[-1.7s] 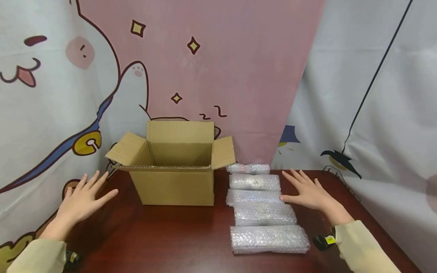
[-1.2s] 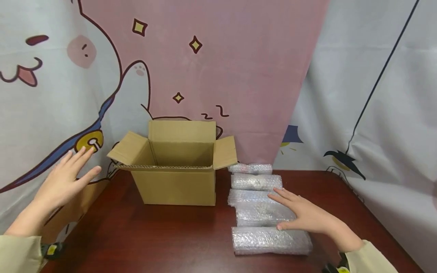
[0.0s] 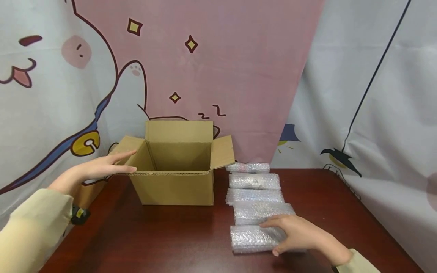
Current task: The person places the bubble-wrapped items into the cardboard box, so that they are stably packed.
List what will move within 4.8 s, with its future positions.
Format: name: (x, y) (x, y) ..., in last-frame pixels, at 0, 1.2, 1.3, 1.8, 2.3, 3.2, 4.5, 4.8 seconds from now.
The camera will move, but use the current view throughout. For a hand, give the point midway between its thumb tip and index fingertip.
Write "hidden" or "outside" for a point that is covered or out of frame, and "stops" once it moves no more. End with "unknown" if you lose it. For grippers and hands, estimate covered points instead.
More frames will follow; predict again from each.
large bubble-wrapped roll: (269, 238) (269, 239) (270, 239) (269, 236) (267, 220) (258, 182) (232, 156) (224, 154)
right hand: (272, 241) (269, 241) (269, 241) (269, 236) (268, 219) (257, 180) (231, 153) (223, 150)

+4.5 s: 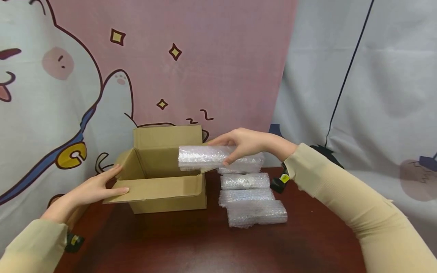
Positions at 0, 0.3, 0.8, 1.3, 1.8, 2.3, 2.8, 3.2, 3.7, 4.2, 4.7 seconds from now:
large bubble-wrapped roll: (221, 158) (212, 156) (196, 154) (178, 154) (168, 156) (165, 158) (165, 162) (164, 164) (163, 166) stops
right hand: (219, 155) (211, 153) (195, 150) (179, 150) (168, 153) (165, 155) (165, 159) (165, 161) (163, 163) stops

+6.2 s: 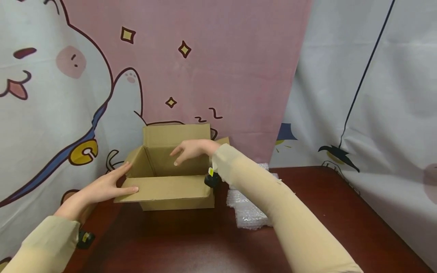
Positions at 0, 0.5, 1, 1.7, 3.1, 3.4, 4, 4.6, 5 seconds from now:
bubble-wrapped bundle with ragged edge: (256, 216) (256, 216) (256, 216) (256, 216) (264, 216) (266, 216) (267, 216) (270, 205) (276, 199)
right hand: (176, 161) (197, 152) (230, 171) (263, 200) (265, 214) (265, 214) (265, 212) (268, 200) (270, 193)

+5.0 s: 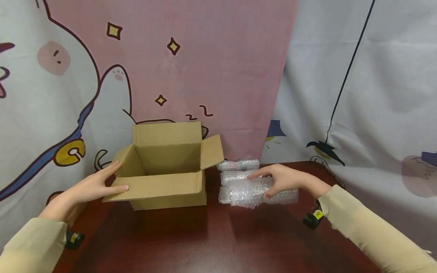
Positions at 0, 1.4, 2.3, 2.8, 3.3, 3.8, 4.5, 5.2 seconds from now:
bubble-wrapped bundle with ragged edge: (263, 193) (233, 161) (195, 154) (184, 149) (172, 146) (168, 147) (169, 152) (167, 154)
right hand: (261, 188) (231, 157) (193, 148) (183, 144) (171, 143) (167, 143) (168, 149) (167, 152)

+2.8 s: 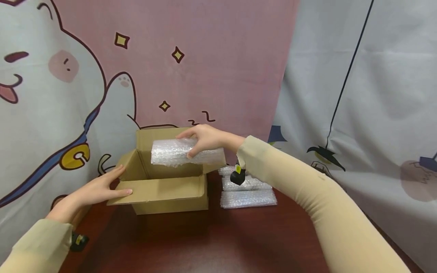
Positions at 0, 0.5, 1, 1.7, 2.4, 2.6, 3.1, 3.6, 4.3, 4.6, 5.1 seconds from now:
bubble-wrapped bundle with ragged edge: (188, 152) (176, 150) (172, 151) (172, 156) (171, 158) (171, 159) (168, 160) (167, 164) (170, 165) (172, 166) (177, 175)
right hand: (186, 147) (175, 146) (171, 147) (171, 152) (170, 155) (170, 157) (167, 158) (166, 161) (169, 163) (171, 163) (171, 159)

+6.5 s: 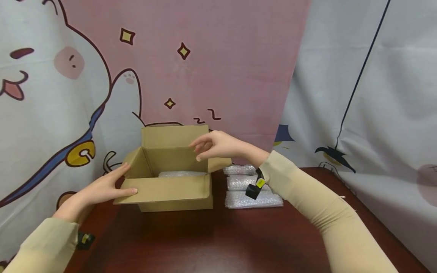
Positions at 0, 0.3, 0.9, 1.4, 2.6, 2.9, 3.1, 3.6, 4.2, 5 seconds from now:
slim bluish bubble-wrapped bundle: (254, 199) (254, 199) (254, 199) (254, 199) (254, 198) (253, 198) (253, 198) (254, 198) (255, 195) (257, 182)
right hand: (197, 154) (219, 156) (248, 170) (254, 186) (256, 200) (255, 202) (255, 202) (255, 203) (258, 199) (261, 186)

